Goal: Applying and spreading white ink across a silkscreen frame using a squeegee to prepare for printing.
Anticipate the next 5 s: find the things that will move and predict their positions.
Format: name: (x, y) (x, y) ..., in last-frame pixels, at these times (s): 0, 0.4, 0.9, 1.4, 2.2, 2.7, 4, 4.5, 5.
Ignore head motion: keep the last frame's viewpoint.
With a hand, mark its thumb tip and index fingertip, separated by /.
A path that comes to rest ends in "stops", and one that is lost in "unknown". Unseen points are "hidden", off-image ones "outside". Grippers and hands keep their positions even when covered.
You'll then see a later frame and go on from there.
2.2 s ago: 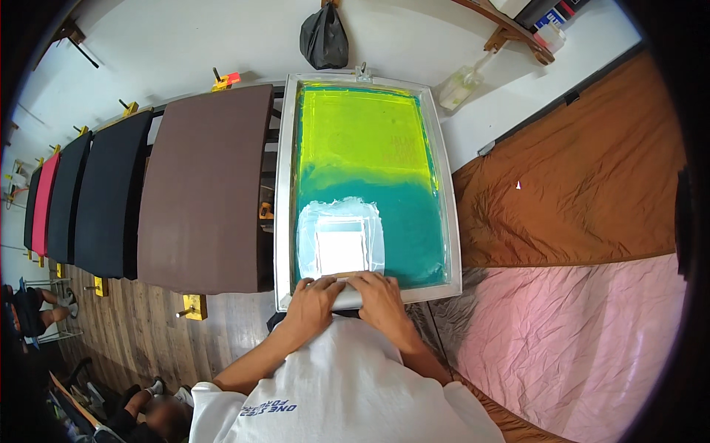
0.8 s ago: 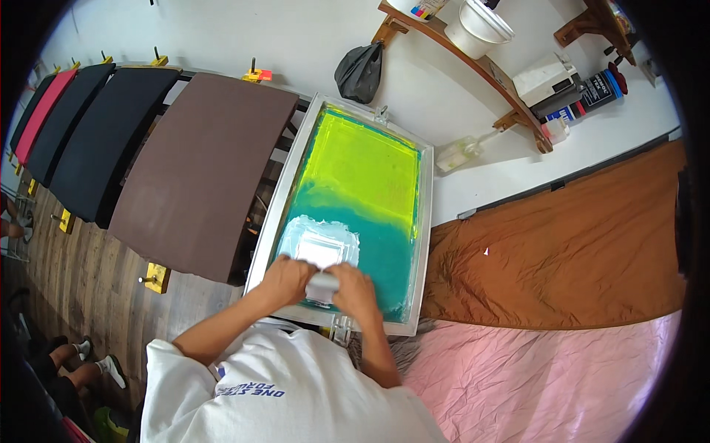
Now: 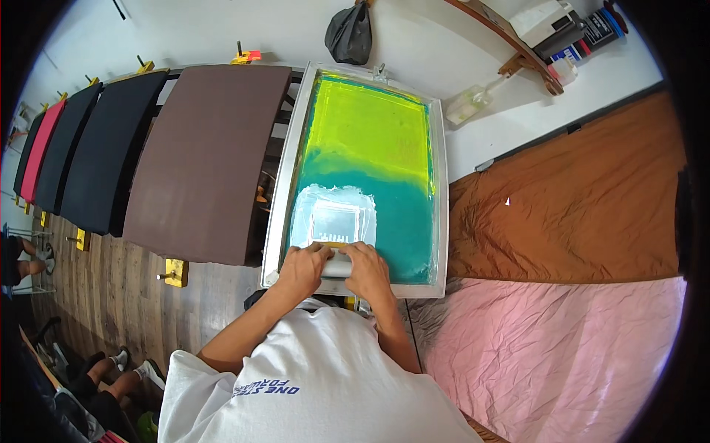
left hand: (314, 266)/(327, 253) (311, 279)/(327, 263) (311, 284)/(325, 263) (309, 283)/(322, 264) (311, 280)/(323, 261) (322, 278)/(324, 260) (331, 267)/(328, 251) stops
right hand: (354, 271)/(345, 252) (351, 288)/(346, 261) (368, 306)/(361, 316) (360, 314)/(360, 320) (355, 315)/(360, 324) (362, 308)/(366, 320) (373, 299)/(372, 309) stops

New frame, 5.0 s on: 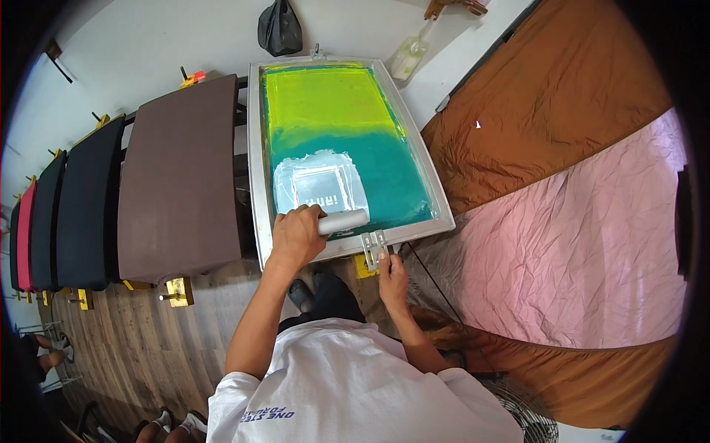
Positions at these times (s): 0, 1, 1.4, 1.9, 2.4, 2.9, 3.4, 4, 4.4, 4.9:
squeegee with metal handle and yellow blade: (339, 221) (338, 226) (336, 231) (324, 227) (320, 215) (298, 198) (322, 223) (312, 218) (319, 218) (326, 178)
left hand: (325, 233)/(320, 218) (320, 238)/(320, 222) (311, 241)/(319, 226) (313, 238)/(316, 225) (296, 240)/(314, 212) (279, 207)/(293, 189) (299, 234)/(312, 216) (289, 244)/(307, 213) (302, 242)/(316, 213) (304, 184)/(319, 171)
right hand: (381, 254)/(385, 266) (380, 254)/(382, 267) (379, 250)/(386, 242) (344, 229)/(335, 222) (327, 226)/(324, 212) (318, 199)/(304, 190) (339, 219)/(327, 217) (327, 227)/(316, 212) (339, 234)/(325, 217) (347, 183)/(336, 173)

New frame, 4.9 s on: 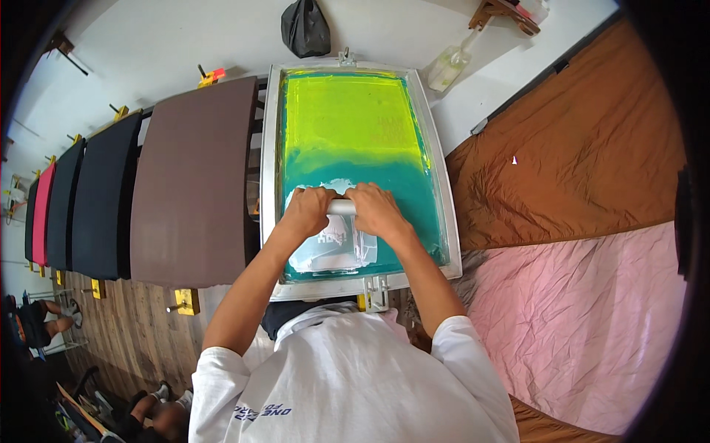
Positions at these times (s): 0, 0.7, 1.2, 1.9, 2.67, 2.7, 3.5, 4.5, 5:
squeegee with metal handle and yellow blade: (341, 206) (357, 233) (335, 225) (331, 242) (335, 278) (335, 273) (333, 222) (335, 273) (332, 277)
left hand: (317, 210)/(334, 197) (338, 227)/(344, 226) (313, 229)/(322, 221) (307, 252)/(326, 234) (312, 285)/(332, 261) (312, 283)/(332, 260) (311, 229)/(326, 210) (310, 287)/(330, 262) (310, 294)/(330, 266)
right hand: (362, 215)/(352, 202) (362, 248)/(362, 230) (353, 230)/(343, 221) (353, 249)/(339, 234) (356, 278)/(342, 261) (357, 276)/(342, 259) (358, 226)/(344, 211) (359, 279)/(341, 261) (351, 284)/(339, 269)

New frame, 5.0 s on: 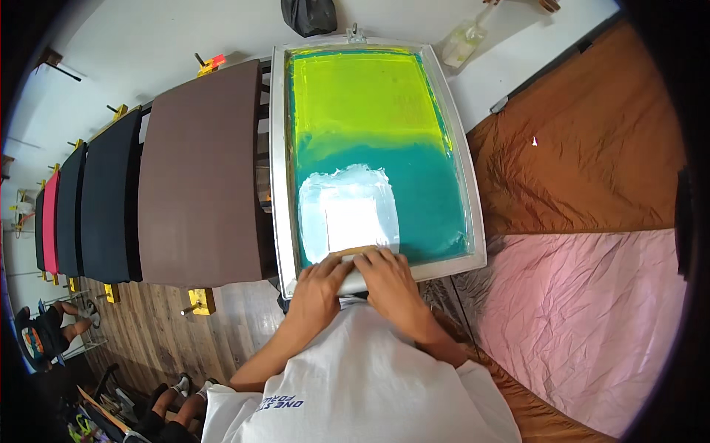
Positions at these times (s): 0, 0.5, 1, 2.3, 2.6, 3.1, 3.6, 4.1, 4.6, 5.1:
squeegee with metal handle and yellow blade: (352, 271) (352, 264) (346, 226) (343, 213) (353, 273) (358, 238) (345, 212) (354, 259) (356, 272) (353, 241)
left hand: (329, 290)/(349, 260) (325, 287)/(346, 257) (322, 241)/(342, 220) (319, 224)/(334, 202) (328, 298)/(345, 265) (331, 255)/(351, 231) (322, 231)/(343, 206) (329, 274)/(348, 248) (333, 294)/(350, 263) (327, 264)/(347, 234)
right hand: (372, 278)/(359, 262) (374, 271)/(360, 249) (369, 238)/(355, 218) (370, 217)/(348, 199) (378, 281)/(357, 261) (376, 247)/(363, 233) (369, 217)/(351, 202) (373, 260)/(359, 248) (376, 284)/(360, 261) (376, 255)/(358, 233)

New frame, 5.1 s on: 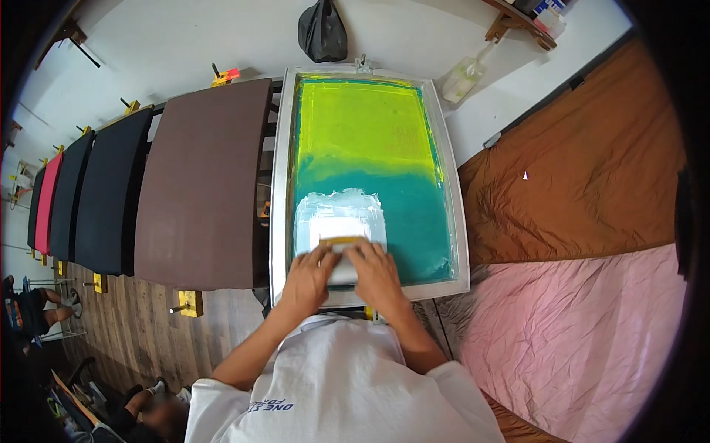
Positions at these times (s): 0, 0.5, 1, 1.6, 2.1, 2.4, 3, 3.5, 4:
squeegee with metal handle and yellow blade: (343, 259) (344, 232) (346, 273) (338, 241) (337, 243) (337, 238) (340, 247) (342, 253) (343, 258)
left hand: (317, 279)/(338, 252) (319, 243)/(339, 220) (327, 295)/(341, 263) (312, 265)/(333, 234) (310, 266)/(331, 237) (311, 261)/(331, 232) (315, 269)/(335, 240) (318, 278)/(338, 250) (318, 281)/(338, 251)
right hand: (364, 275)/(349, 253) (365, 241)/(349, 221) (370, 286)/(352, 263) (353, 258)/(344, 235) (348, 257)/(342, 238) (350, 252)/(343, 233) (356, 265)/(344, 243) (360, 272)/(345, 250) (359, 272)/(347, 252)

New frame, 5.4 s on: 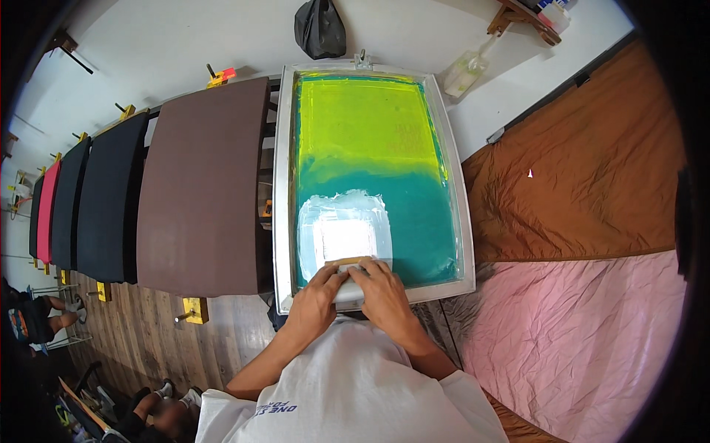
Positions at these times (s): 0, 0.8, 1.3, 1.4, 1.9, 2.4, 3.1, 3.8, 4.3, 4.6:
squeegee with metal handle and yellow blade: (348, 281) (348, 289) (350, 294) (348, 291) (346, 230) (351, 296) (348, 296) (347, 250) (351, 258) (349, 271)
left hand: (328, 300)/(344, 273) (326, 313)/(343, 283) (328, 315)/(344, 286) (327, 314)/(343, 285) (324, 243)/(341, 219) (327, 316)/(346, 287) (324, 313)/(342, 283) (324, 263)/(340, 244) (330, 266)/(342, 251) (324, 293)/(343, 263)
right hand: (368, 295)/(351, 271) (366, 299)/(355, 278) (369, 309)/(353, 284) (370, 306)/(355, 280) (364, 234)/(348, 219) (372, 311)/(356, 286) (368, 309)/(353, 287) (368, 262)/(355, 240) (371, 261)/(358, 247) (365, 286)/(353, 266)

